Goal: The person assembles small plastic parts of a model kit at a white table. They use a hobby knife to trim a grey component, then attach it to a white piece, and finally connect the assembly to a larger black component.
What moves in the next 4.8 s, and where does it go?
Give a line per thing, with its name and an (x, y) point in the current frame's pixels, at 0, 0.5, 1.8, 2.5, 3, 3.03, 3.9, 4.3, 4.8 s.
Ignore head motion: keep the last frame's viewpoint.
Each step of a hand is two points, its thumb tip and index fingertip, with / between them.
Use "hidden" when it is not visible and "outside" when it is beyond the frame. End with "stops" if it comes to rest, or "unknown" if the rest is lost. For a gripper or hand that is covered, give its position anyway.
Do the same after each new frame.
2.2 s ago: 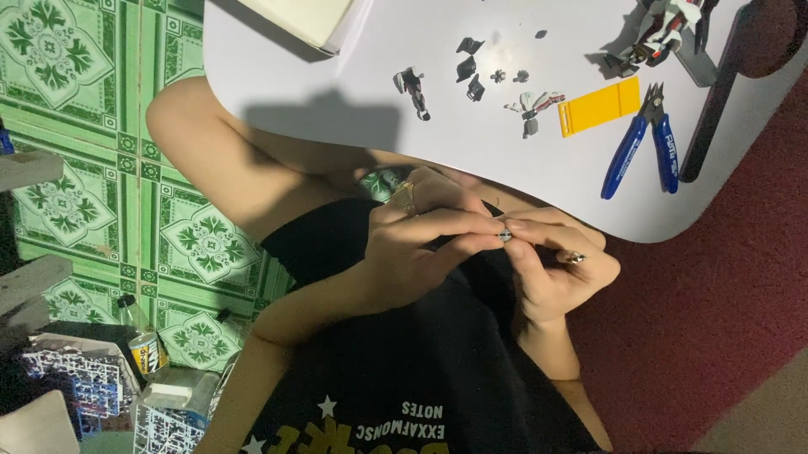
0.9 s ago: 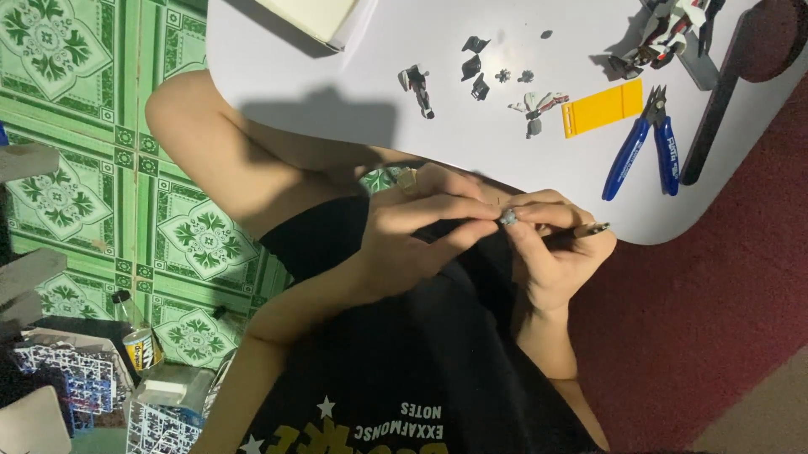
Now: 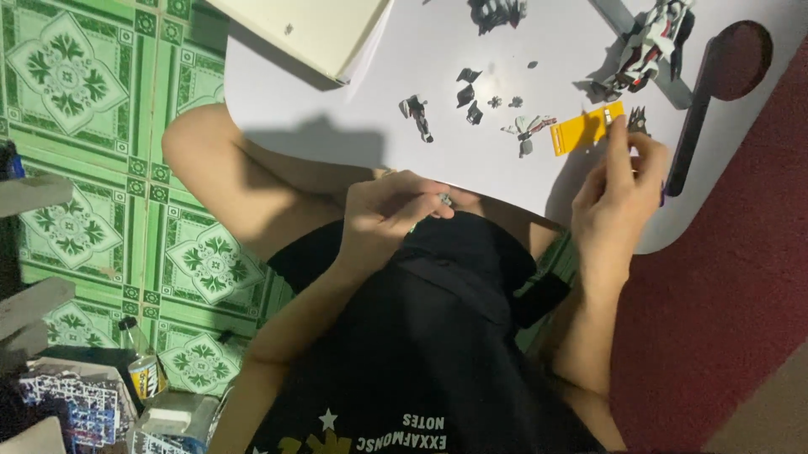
black-handled hobby knife: (611, 122) (569, 149) stops
small grey joint part: (446, 199) (426, 189) hidden hidden hidden hidden hidden (510, 196) (512, 219)
small white armor piece: (509, 129) (509, 129) (509, 129) (503, 140) (513, 168) (514, 172) (526, 188) (530, 194) (518, 215)
left hand: (434, 205)/(441, 197) (430, 198)/(420, 184) (494, 179)/(503, 166) (499, 150)/(493, 135) (510, 170)/(507, 159) (512, 173)/(509, 161) (512, 204)/(527, 163) (507, 197)/(517, 181) (506, 213)/(506, 215)
right hand: (609, 164)/(618, 114) (571, 198)/(587, 189) (511, 271)/(506, 263) (509, 282)/(494, 280) (554, 239)/(566, 231) (543, 243)/(550, 236) (538, 197)/(538, 187) (535, 197)/(542, 192) (509, 223)/(525, 221)

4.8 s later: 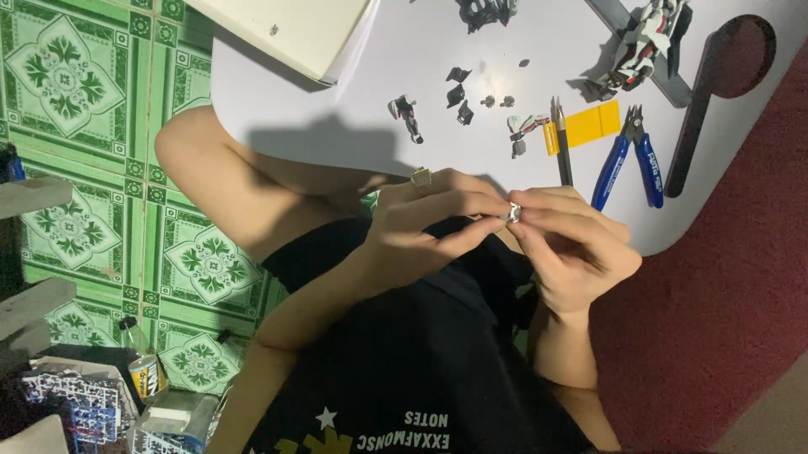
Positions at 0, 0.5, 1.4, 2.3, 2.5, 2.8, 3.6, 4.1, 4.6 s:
small grey joint part: (510, 216) (507, 214) (508, 206) (506, 190) (523, 177) (521, 174) (535, 175) stops
small white armor piece: (515, 212) (510, 210) (513, 204) (514, 188) (529, 173) (527, 171) (538, 173) (552, 173) (547, 172)
left hand: (503, 210)/(502, 212) (499, 204)/(498, 213) (498, 208)/(497, 201) (492, 191)/(496, 181) (473, 163)/(476, 153) (515, 278)/(562, 265) (453, 308)/(482, 295) (506, 149)/(525, 137) (502, 149)/(509, 150)
right hand: (508, 219)/(524, 217) (511, 217)/(519, 218) (516, 213)/(528, 194) (504, 201)/(516, 190) (522, 182)/(536, 174) (521, 186)/(533, 171) (534, 179)/(545, 171) (551, 178)/(557, 172) (545, 180)/(555, 172)

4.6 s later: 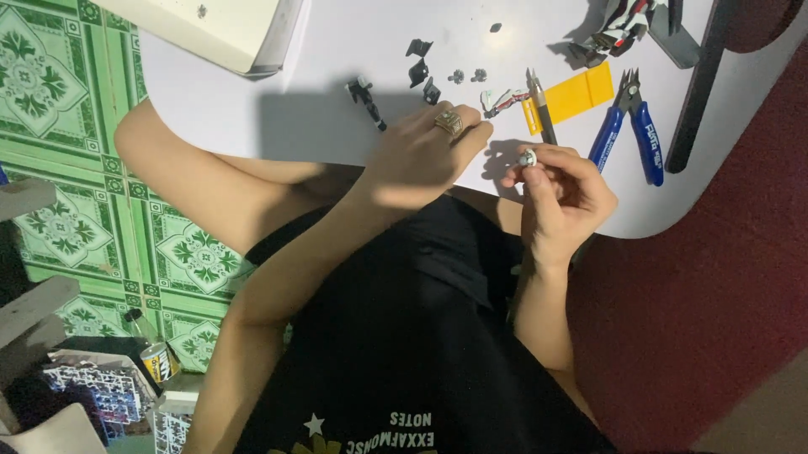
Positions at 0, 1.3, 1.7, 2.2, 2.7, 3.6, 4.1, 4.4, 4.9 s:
small grey joint part: (525, 159) (497, 224) (498, 219) (483, 223) (482, 217) (471, 218) stops
small white armor piece: (530, 158) (502, 221) (503, 216) (488, 221) (486, 213) (473, 215) stops
flat grey connector part: hidden (458, 227) (454, 225) (453, 223) (453, 221) (460, 216) (449, 210) (445, 213) (444, 222)
left hand: (478, 132)/(486, 133) (449, 227)/(449, 217) (447, 225)/(444, 217) (447, 221)/(444, 214) (448, 218)/(442, 215) (449, 222)/(451, 212) (441, 211)/(441, 209) (441, 219)/(444, 199) (441, 232)/(443, 210)
right hand: (529, 165)/(541, 156) (500, 227)/(514, 218) (504, 226)/(519, 217) (500, 223)/(515, 211) (506, 215)/(519, 210) (474, 218)/(486, 214) (475, 213)/(489, 207) (474, 214)/(484, 203) (476, 221)/(489, 206)

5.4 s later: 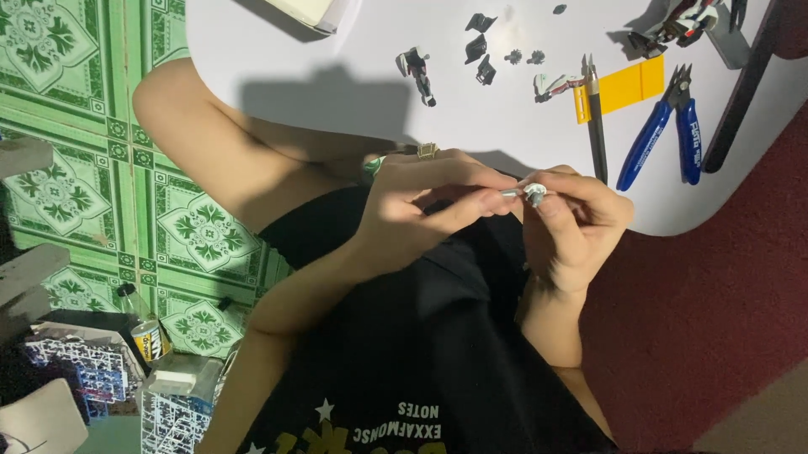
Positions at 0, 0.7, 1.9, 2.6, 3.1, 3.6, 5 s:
small white armor piece: (535, 192) (528, 191) (524, 190) (525, 200) (527, 209) (527, 200) (501, 193)
flat grey connector part: (511, 193) (512, 201) (511, 191) (519, 205) (521, 214) (526, 206) (508, 203)
left hand: (499, 195)/(509, 180) (511, 208)/(518, 187) (505, 189)/(505, 170) (506, 213)/(506, 192) (509, 222)/(510, 198) (508, 209)/(518, 196) (505, 203)/(512, 174)
right hand: (539, 196)/(542, 181) (523, 199)/(534, 184) (524, 190)/(531, 189) (526, 203)/(535, 203) (526, 213)/(535, 213) (528, 202)/(536, 201) (515, 200)/(522, 192)

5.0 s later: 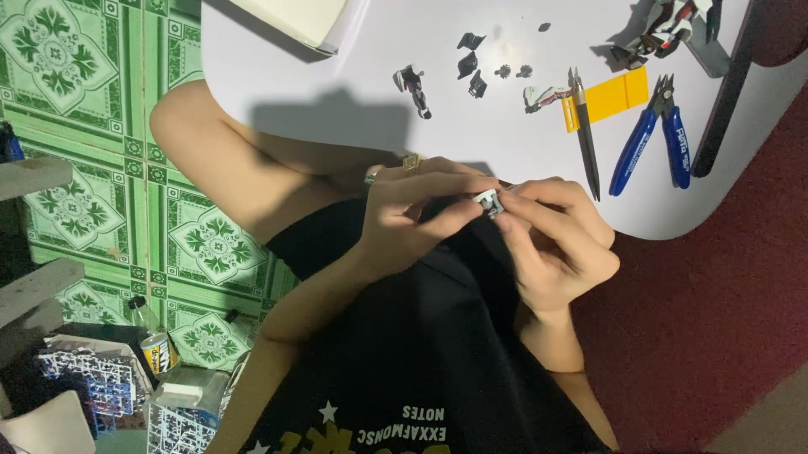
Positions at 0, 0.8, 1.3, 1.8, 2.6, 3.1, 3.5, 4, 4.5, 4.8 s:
small white armor piece: (487, 198) (480, 198) (473, 197) (448, 183) (360, 163) (369, 163) (377, 147) (447, 177) (471, 185) (473, 202)
flat grey connector part: (494, 207) (488, 204) (477, 204) (455, 189) (370, 166) (376, 164) (385, 148) (456, 179) (483, 180) (488, 188)
black armor piece: (471, 42) (471, 42) (471, 42) (471, 42) (471, 42) (467, 41) (485, 92) (520, 177) (513, 185) (510, 201)
left hand: (491, 207)/(496, 179) (478, 205)/(481, 184) (468, 201)/(473, 181) (443, 191)/(446, 164) (368, 168)/(367, 147) (373, 174)/(369, 150) (381, 143)/(367, 111) (454, 178)/(444, 154) (465, 198)/(472, 170) (481, 210)/(478, 184)
right hand: (502, 205)/(508, 197) (493, 206)/(494, 195) (486, 204)/(486, 193) (466, 190)/(462, 180) (465, 95)/(474, 75) (480, 51)/(464, 35) (484, 104)/(487, 92) (520, 184)/(522, 168) (510, 203)/(526, 166) (514, 208)/(536, 177)

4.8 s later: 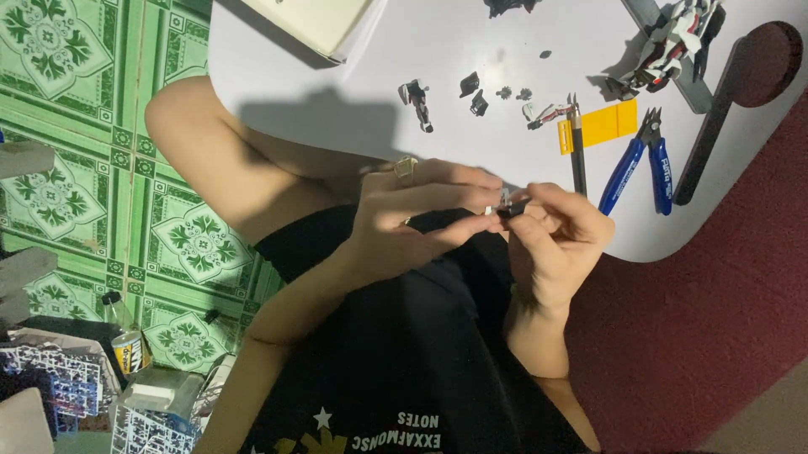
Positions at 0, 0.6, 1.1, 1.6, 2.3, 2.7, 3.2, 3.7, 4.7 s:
small white armor piece: (489, 211) (492, 215) (487, 218) (487, 220) (482, 230) (487, 234) (490, 233) (485, 214) hidden
flat grey connector part: (504, 198) (502, 201) (497, 207) (495, 206) (490, 218) (496, 221) (499, 222) (499, 210) (501, 215)
black armor piece: (511, 211) (516, 217) (534, 211) (507, 224) (507, 229) (507, 234) (509, 231) (513, 225) (514, 222)
left hand: (495, 219)/(496, 194) (498, 223)/(497, 191) (500, 228)/(494, 198) (492, 223)/(489, 201) (485, 239)/(484, 211) (491, 239)/(494, 215) (492, 241)/(496, 214) (483, 225)/(487, 195) (485, 238)/(495, 226)
right hand: (517, 217)/(539, 189) (515, 222)/(545, 193) (533, 225)/(544, 200) (508, 229)/(535, 213) (505, 232)/(529, 222) (504, 237)/(517, 238) (507, 239)/(526, 227) (520, 231)/(530, 204) (509, 232)/(525, 225)

